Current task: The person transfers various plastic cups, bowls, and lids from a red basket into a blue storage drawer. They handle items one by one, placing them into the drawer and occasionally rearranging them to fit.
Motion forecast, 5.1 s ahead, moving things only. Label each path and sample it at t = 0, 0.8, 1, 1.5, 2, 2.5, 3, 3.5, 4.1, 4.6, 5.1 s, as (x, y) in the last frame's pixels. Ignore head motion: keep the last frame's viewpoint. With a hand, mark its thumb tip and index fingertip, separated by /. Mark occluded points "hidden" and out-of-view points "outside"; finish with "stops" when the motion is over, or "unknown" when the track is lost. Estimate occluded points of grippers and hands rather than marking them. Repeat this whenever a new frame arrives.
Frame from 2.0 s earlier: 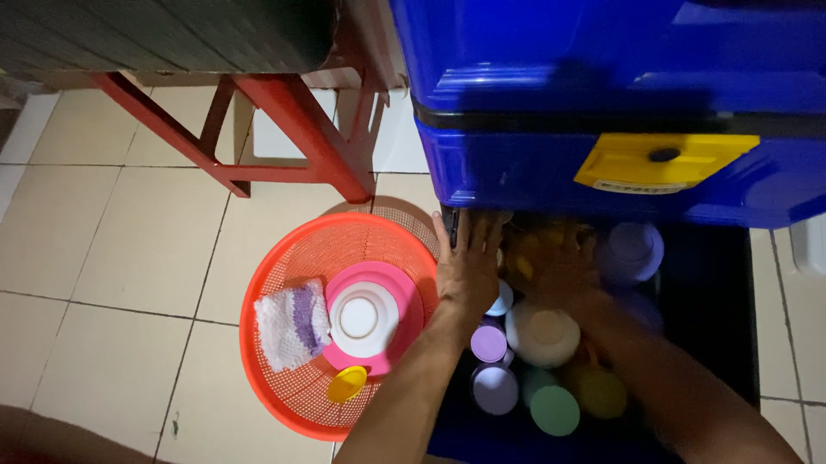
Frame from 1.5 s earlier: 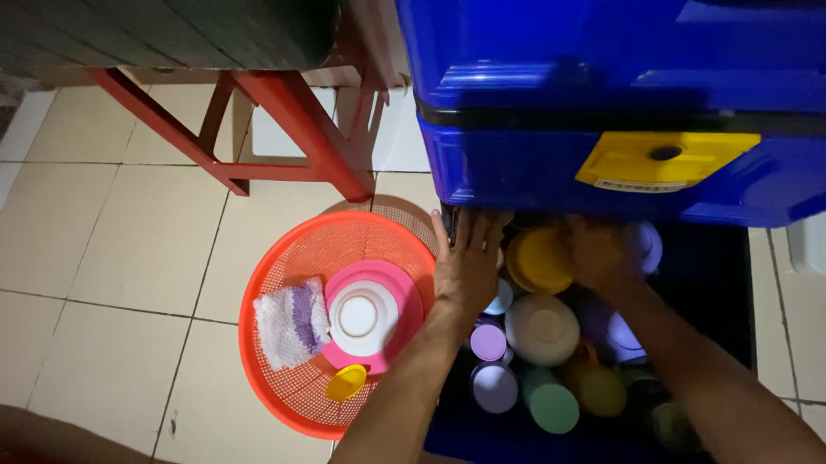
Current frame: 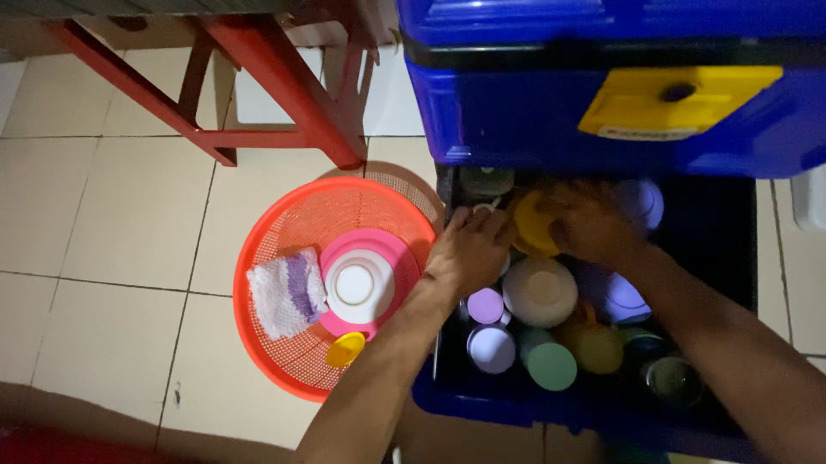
left hand: (502, 248)/(511, 229) (488, 282)/(486, 286) (489, 285)/(489, 290) (503, 264)/(496, 266) (516, 315)/(512, 297) (516, 308)/(511, 305) (529, 327)/(535, 310) (529, 327)/(538, 313) (486, 298)/(484, 283) (490, 296)/(477, 276) (480, 250)/(469, 262)
right hand: (554, 227)/(541, 212) (540, 271)/(538, 270) (545, 269)/(537, 257) (547, 288)/(532, 278) (593, 286)/(581, 274) (569, 338)/(555, 305) (594, 371)/(559, 328) (590, 371)/(558, 329) (546, 304)/(509, 281) (555, 306)/(513, 282) (549, 302)/(513, 283)

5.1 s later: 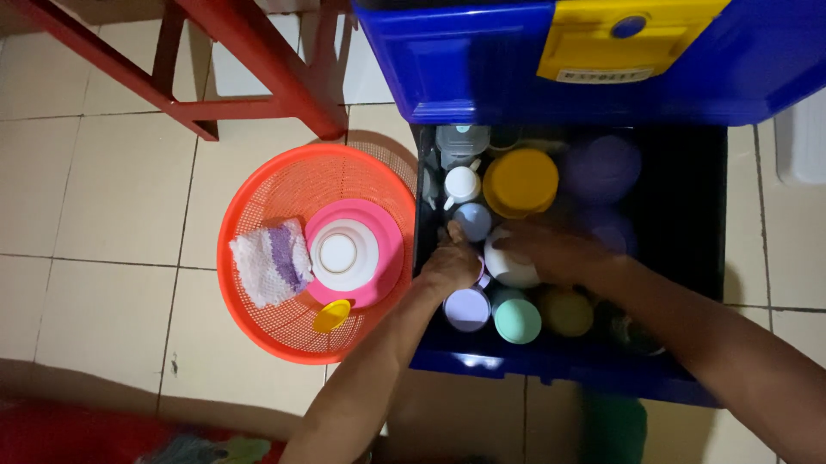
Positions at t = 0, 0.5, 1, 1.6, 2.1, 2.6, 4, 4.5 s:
small yellow lid: (332, 316) (332, 316) (332, 316) (332, 316) (332, 316) (338, 320) (437, 220) (435, 222)
left hand: (461, 215)/(452, 229) (448, 191)/(449, 206) (351, 176)/(349, 170) (317, 278)/(325, 278) (347, 279)/(349, 280) (338, 288)/(344, 287) (450, 207)/(448, 204) (448, 205)/(447, 203)
right hand: (532, 264)/(495, 247) (490, 258)/(487, 235) (483, 268)/(451, 271) (388, 288)/(383, 288) (374, 319)/(363, 315) (385, 325)/(382, 330) (527, 195)/(527, 171) (520, 187)/(533, 169)

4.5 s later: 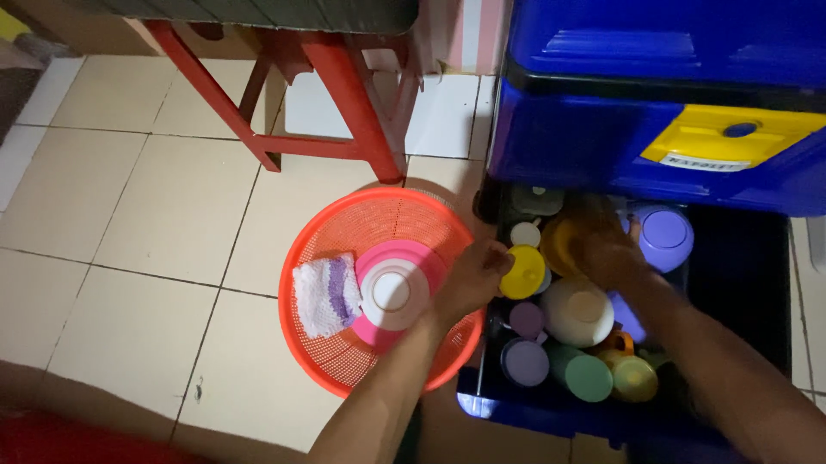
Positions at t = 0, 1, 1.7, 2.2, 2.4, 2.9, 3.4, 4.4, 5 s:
small yellow lid: (521, 272) (524, 271) (520, 270) (521, 271) (521, 271) (519, 270) (520, 272) (541, 239) (542, 241)
yellow plastic bowl: (568, 245) (571, 248) (570, 246) (569, 251) (569, 251) (566, 246) (586, 241) (578, 247) (578, 247)
purple plastic bowl: (659, 237) (659, 237) (659, 237) (659, 237) (659, 237) (659, 237) (659, 237) (646, 246) (636, 246)
left hand: (512, 256)/(506, 254) (516, 259)/(509, 255) (513, 256)/(505, 253) (513, 257)/(508, 256) (514, 257)/(508, 254) (510, 258)/(503, 254) (510, 257)/(504, 254) (515, 234)/(511, 230) (517, 240)/(513, 236)
right hand: (567, 248)/(578, 233) (553, 225)/(568, 212) (569, 212)/(580, 218) (550, 220)/(553, 189) (549, 214)/(554, 186) (558, 235)/(562, 214) (538, 235)/(531, 208) (643, 240)/(646, 210) (635, 264)/(642, 216)

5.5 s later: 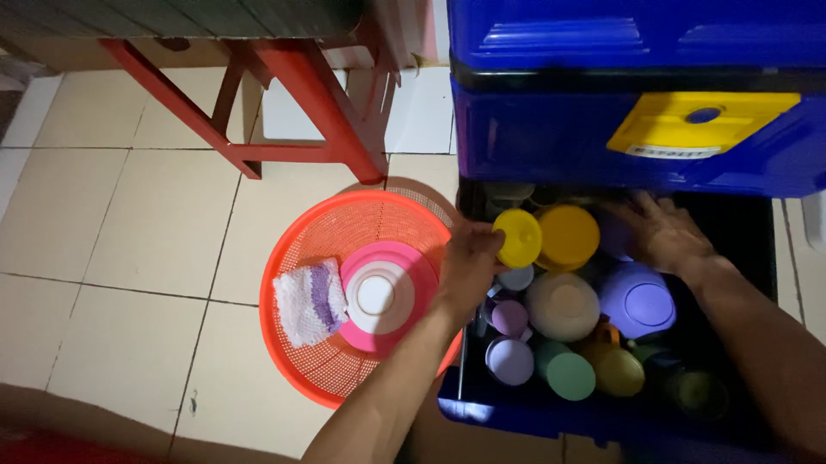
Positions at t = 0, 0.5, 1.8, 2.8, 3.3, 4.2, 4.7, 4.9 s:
small yellow lid: (516, 238) (515, 239) (514, 240) (513, 244) (513, 245) (479, 215) (467, 210) (469, 213)
purple plastic bowl: (629, 231) (629, 230) (650, 222) stops
left hand: (501, 236)/(496, 231) (500, 234)/(497, 232) (500, 237)/(495, 233) (505, 238)/(498, 236) (502, 243)/(496, 240) (462, 210)/(461, 209) (448, 205)/(445, 204) (451, 208)/(449, 207)
right hand: (629, 248)/(602, 202) (625, 242)/(594, 198) (616, 228)/(603, 215) (584, 225)/(562, 202) (554, 229)/(544, 204) (569, 232)/(575, 208) (524, 231)/(517, 200) (518, 225)/(516, 192)

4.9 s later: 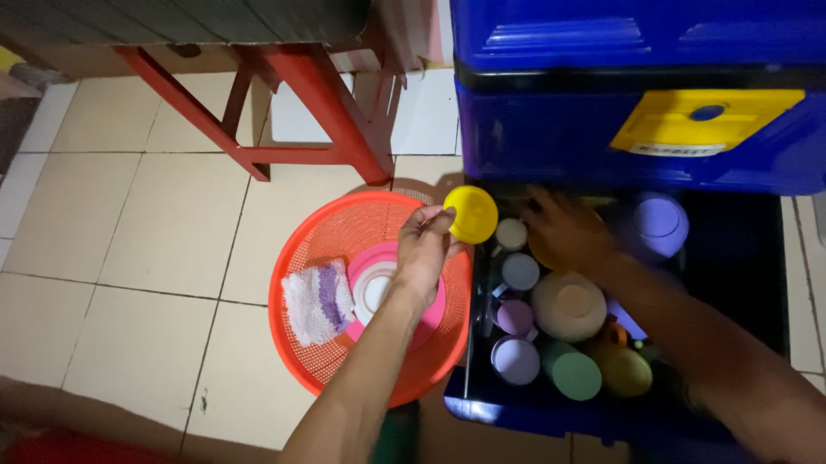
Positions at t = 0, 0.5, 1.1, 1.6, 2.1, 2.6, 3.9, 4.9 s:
small yellow lid: (470, 214) (490, 225) (550, 241) (601, 253) (606, 252) (596, 264) (570, 308) (621, 268)
left hand: (452, 208)/(450, 208) (474, 221)/(471, 219) (534, 227)/(525, 226) (563, 315)/(570, 284) (559, 318)/(584, 294) (553, 330)/(579, 281) (469, 226)/(483, 217) (413, 257)/(425, 246)
right hand: (518, 225)/(517, 192) (539, 239)/(530, 218) (566, 243)/(555, 237) (607, 257)/(606, 253) (611, 257)/(602, 247) (607, 269)/(595, 259) (605, 245)/(597, 229) (648, 265)/(623, 260)

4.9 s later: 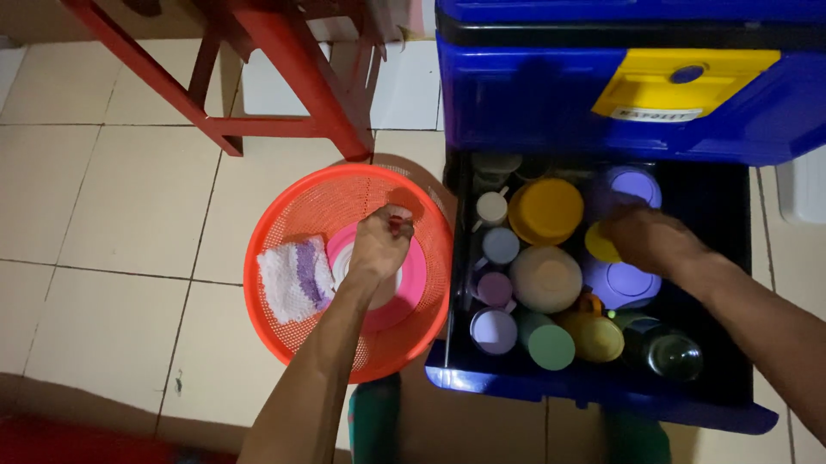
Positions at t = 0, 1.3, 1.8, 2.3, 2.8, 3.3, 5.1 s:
small yellow lid: (603, 241) (562, 229) (537, 226) (487, 232) (478, 243) (474, 244) hidden
left hand: (400, 229)/(411, 218) (419, 227)/(425, 224) (418, 225)/(424, 222) (423, 228)/(425, 222) (425, 228)/(427, 220) (419, 228)/(424, 220) (356, 283)/(362, 281)
right hand: (628, 238)/(605, 234) (566, 232)/(566, 210) (555, 221)/(548, 214) (507, 238)/(494, 235) (490, 249)/(488, 245) (499, 244)/(484, 238) (388, 248)/(401, 252)

